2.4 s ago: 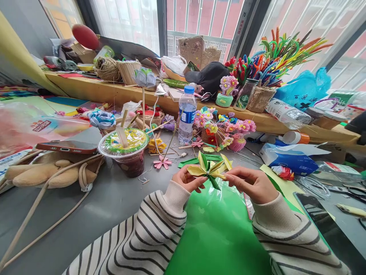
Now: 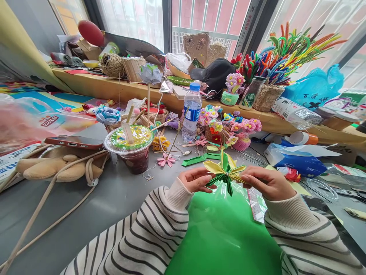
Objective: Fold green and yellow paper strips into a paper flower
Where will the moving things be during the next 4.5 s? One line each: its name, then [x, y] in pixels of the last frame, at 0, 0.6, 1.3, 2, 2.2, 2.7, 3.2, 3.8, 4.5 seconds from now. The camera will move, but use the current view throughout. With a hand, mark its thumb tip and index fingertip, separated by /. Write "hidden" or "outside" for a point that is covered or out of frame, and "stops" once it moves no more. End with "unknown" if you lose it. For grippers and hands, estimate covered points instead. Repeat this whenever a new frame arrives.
green and yellow paper flower: [225, 173] [226, 174] [227, 174] [217, 173] [210, 164] [209, 162] [209, 164] stops
left hand: [213, 178]/[214, 170] [215, 181]/[215, 170] [210, 174]/[213, 171] [215, 183]/[214, 175] [212, 176]/[210, 172] [212, 174]/[210, 171] [212, 175]/[207, 170] [209, 174]/[198, 161] [210, 175]/[210, 177]
right hand: [242, 178]/[243, 186] [240, 181]/[235, 182] [240, 180]/[234, 182] [234, 176]/[232, 176] [235, 173]/[233, 167] [225, 177]/[222, 174] [220, 181]/[215, 173] stops

